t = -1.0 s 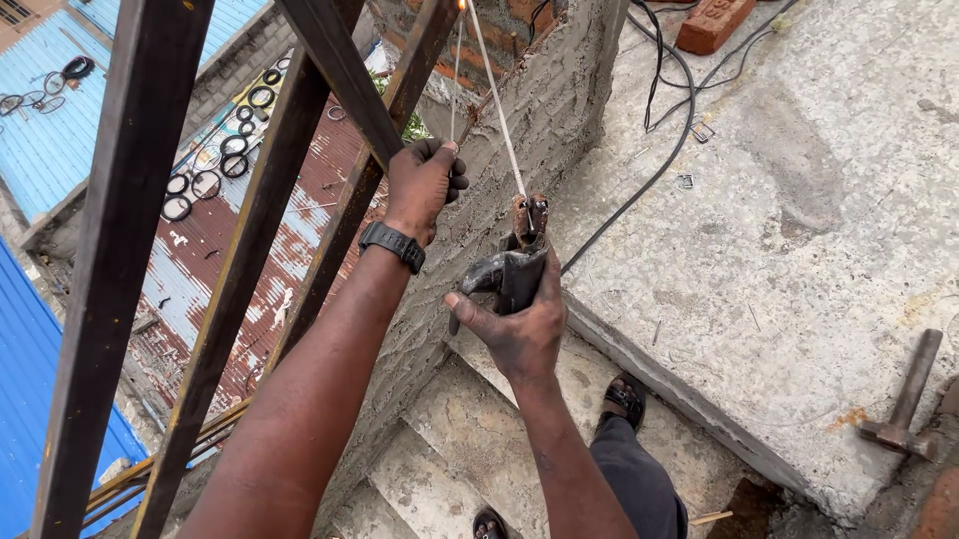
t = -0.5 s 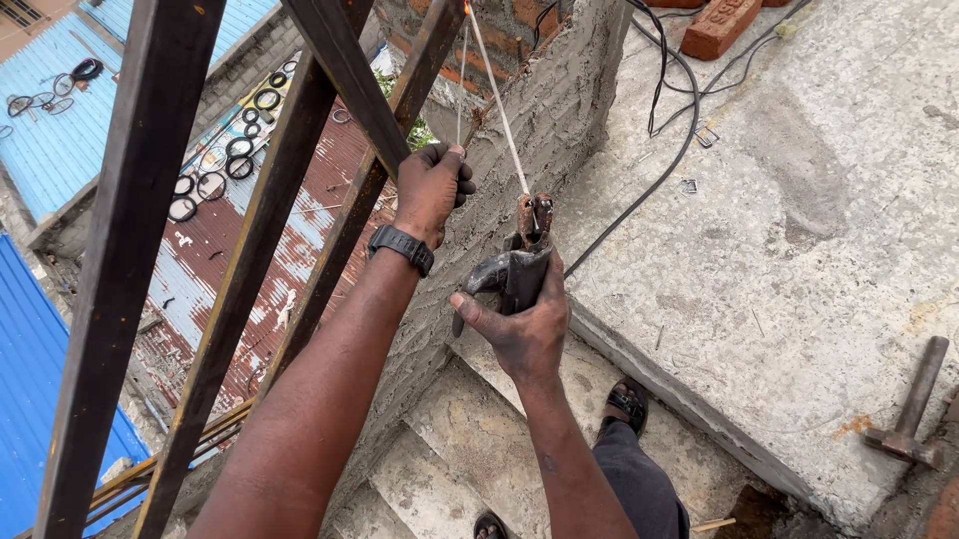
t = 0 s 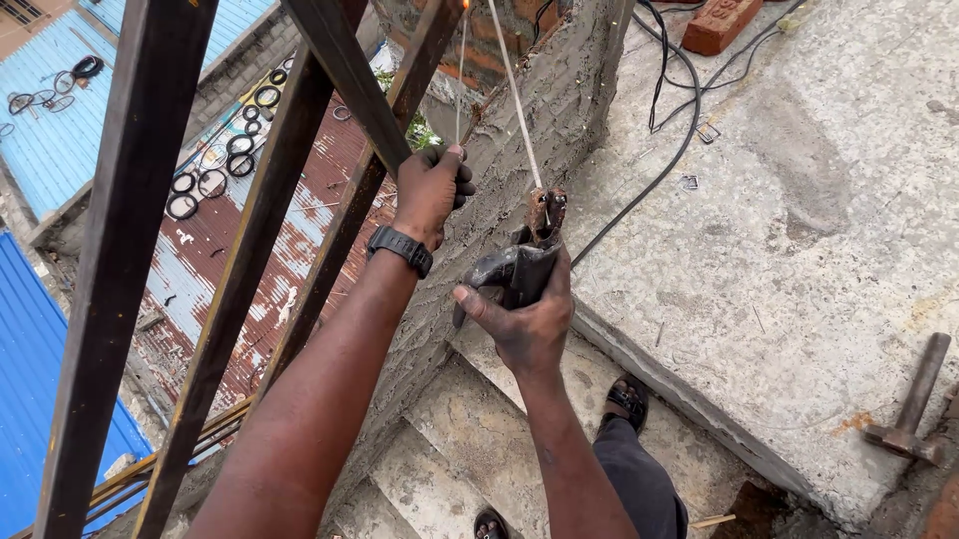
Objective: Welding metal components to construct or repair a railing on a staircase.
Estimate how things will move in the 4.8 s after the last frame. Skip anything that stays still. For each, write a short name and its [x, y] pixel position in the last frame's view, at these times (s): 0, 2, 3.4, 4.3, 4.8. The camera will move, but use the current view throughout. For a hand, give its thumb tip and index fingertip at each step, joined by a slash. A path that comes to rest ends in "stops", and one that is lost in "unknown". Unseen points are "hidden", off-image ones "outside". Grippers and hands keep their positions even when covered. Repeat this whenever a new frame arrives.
black electrode holder with clamped rod: [527, 266] [701, 296] [571, 259] [544, 255] [546, 256]
thin grey welding rod: [460, 87] hidden [488, 163] [480, 179] [484, 181]
right hand: [458, 292]/[528, 239] [620, 297]/[717, 259] [511, 287]/[566, 242] [482, 284]/[535, 234] [483, 284]/[538, 231]

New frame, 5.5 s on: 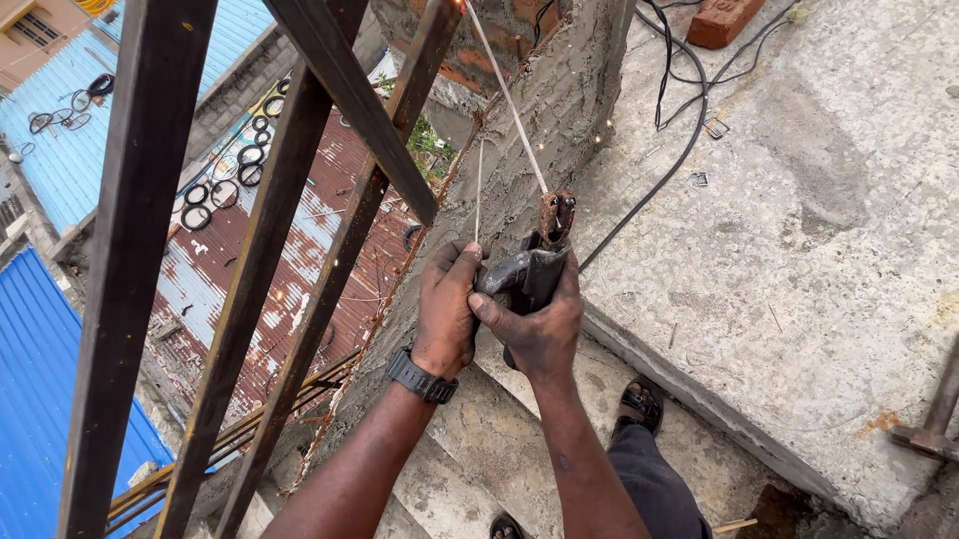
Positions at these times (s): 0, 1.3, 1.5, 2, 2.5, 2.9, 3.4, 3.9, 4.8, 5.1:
black electrode holder with clamped rod: [539, 269] [541, 268] [544, 265] [539, 264] [544, 268] [540, 264] [540, 270] [592, 266] outside outside
thin grey welding rod: [479, 195] [479, 190] [480, 187] [479, 192] [480, 191] [478, 194] [470, 190] [357, 234] outside outside
left hand: [471, 246]/[487, 256] [470, 241]/[485, 255] [472, 239]/[487, 253] [468, 243]/[487, 252] [472, 243]/[487, 256] [469, 244]/[486, 255] [463, 243]/[479, 254] [362, 306]/[372, 309] outside outside
right hand: [477, 300]/[531, 249] [475, 298]/[536, 241] [479, 294]/[534, 242] [476, 294]/[532, 238] [478, 297]/[536, 242] [477, 295]/[531, 244] [473, 295]/[530, 242] [561, 267]/[593, 241] outside outside

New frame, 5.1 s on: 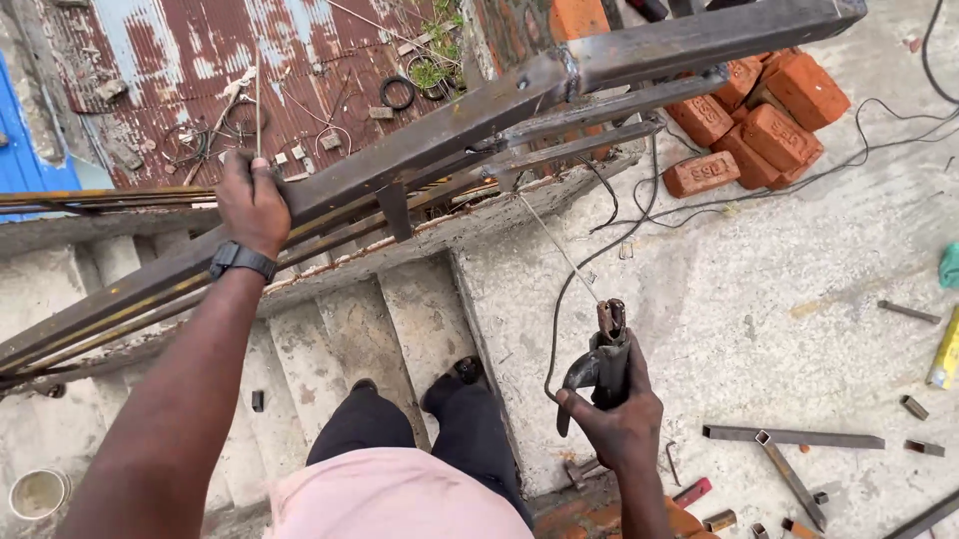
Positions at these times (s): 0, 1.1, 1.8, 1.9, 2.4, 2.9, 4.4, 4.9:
black electrode holder with clamped rod: [610, 364] [554, 306] [552, 301] [552, 303] [562, 305] [558, 314] [570, 306] [557, 307]
thin grey welding rod: [258, 108] [275, 123] [280, 118] [280, 119] [281, 119] [282, 119] [284, 95] [286, 107]
left hand: [257, 156]/[259, 164] [269, 156]/[277, 160] [275, 156]/[283, 161] [274, 157]/[284, 161] [275, 156]/[283, 161] stops
right hand: [560, 391]/[624, 331] [508, 347]/[574, 272] [509, 342]/[572, 267] [509, 343]/[572, 268] [513, 344]/[581, 271] [513, 351]/[579, 278] [527, 350]/[574, 285] [515, 348]/[566, 279]

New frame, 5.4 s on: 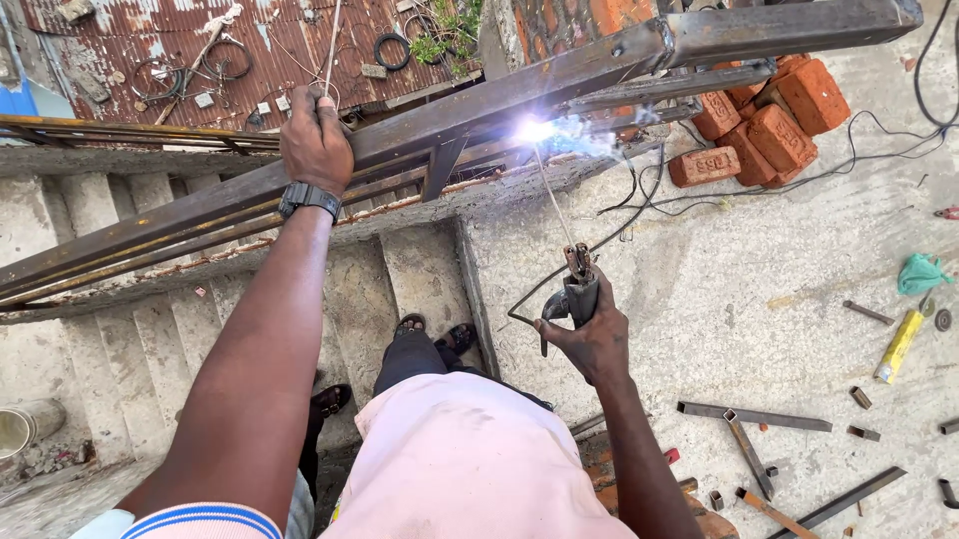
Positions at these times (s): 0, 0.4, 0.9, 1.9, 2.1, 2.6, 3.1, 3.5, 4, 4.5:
black electrode holder with clamped rod: [580, 292] [586, 295] [582, 298] [587, 297] [585, 295] [582, 288] [585, 292] [583, 290] [589, 288] [602, 301]

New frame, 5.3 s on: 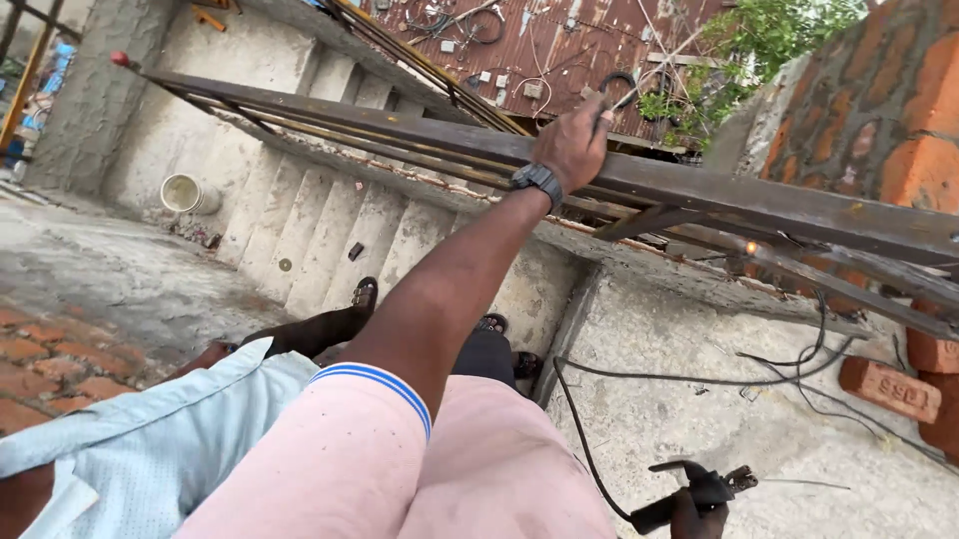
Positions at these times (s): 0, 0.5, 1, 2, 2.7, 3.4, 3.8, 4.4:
black electrode holder with clamped rod: [694, 496] [630, 470] [581, 450] [628, 409] stops
thin grey welding rod: [656, 67] [662, 24] [588, 82] [772, 17] hidden hidden hidden [761, 160]
red, yellow and blue sachet strip: hidden hidden hidden hidden hidden [489, 491] [490, 499] outside
left hand: [606, 110]/[607, 104] [611, 73]/[613, 66] [564, 98]/[563, 103] [659, 95]/[662, 102] unknown

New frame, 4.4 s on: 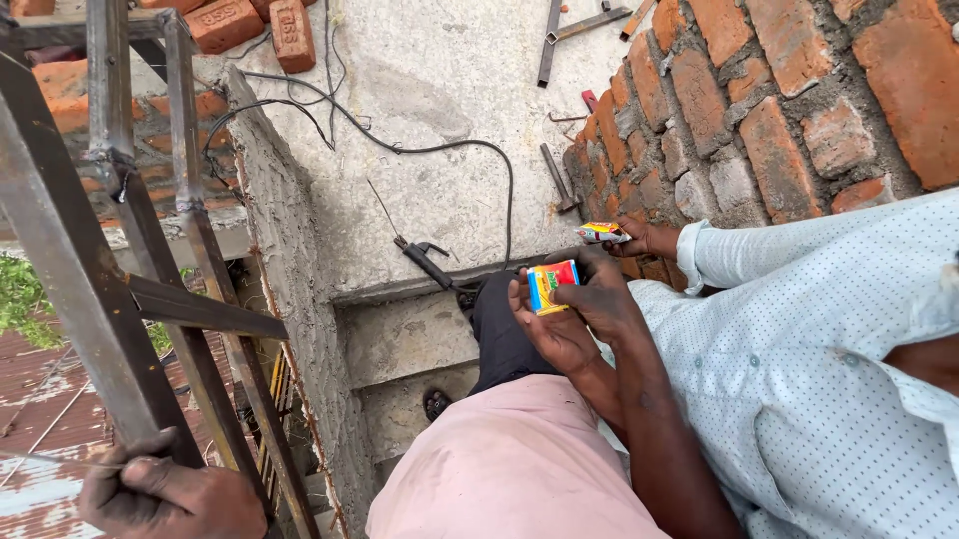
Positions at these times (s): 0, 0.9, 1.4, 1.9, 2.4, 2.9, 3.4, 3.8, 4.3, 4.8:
thin grey welding rod: [52, 460] [372, 350] [353, 345] [369, 331] [399, 322] [376, 323] [356, 349] [376, 345] [393, 330] [391, 341]
red, yellow and blue sachet strip: [553, 286] [469, 332] [465, 333] [439, 344] [442, 329] [435, 336] [431, 319] [458, 336] [477, 354] [478, 356]
small yellow packet: hidden [413, 355] [407, 376] [428, 372] [447, 337] [404, 339] hidden hidden hidden hidden
left hand: [139, 468]/[142, 457] [409, 363]/[415, 354] [398, 387]/[396, 371] [416, 381]/[428, 355] [434, 339]/[444, 327] [412, 340]/[412, 326] [430, 341]/[427, 324] [454, 364]/[453, 334] [459, 350]/[454, 329] [457, 342]/[457, 336]
right hand: [556, 295]/[550, 262] [499, 330]/[484, 310] [490, 329]/[459, 294] [444, 365]/[449, 265] [466, 307]/[462, 272] [467, 365]/[462, 347] [454, 329]/[458, 320] [468, 340]/[450, 318] [479, 349]/[469, 334] [479, 347]/[462, 339]

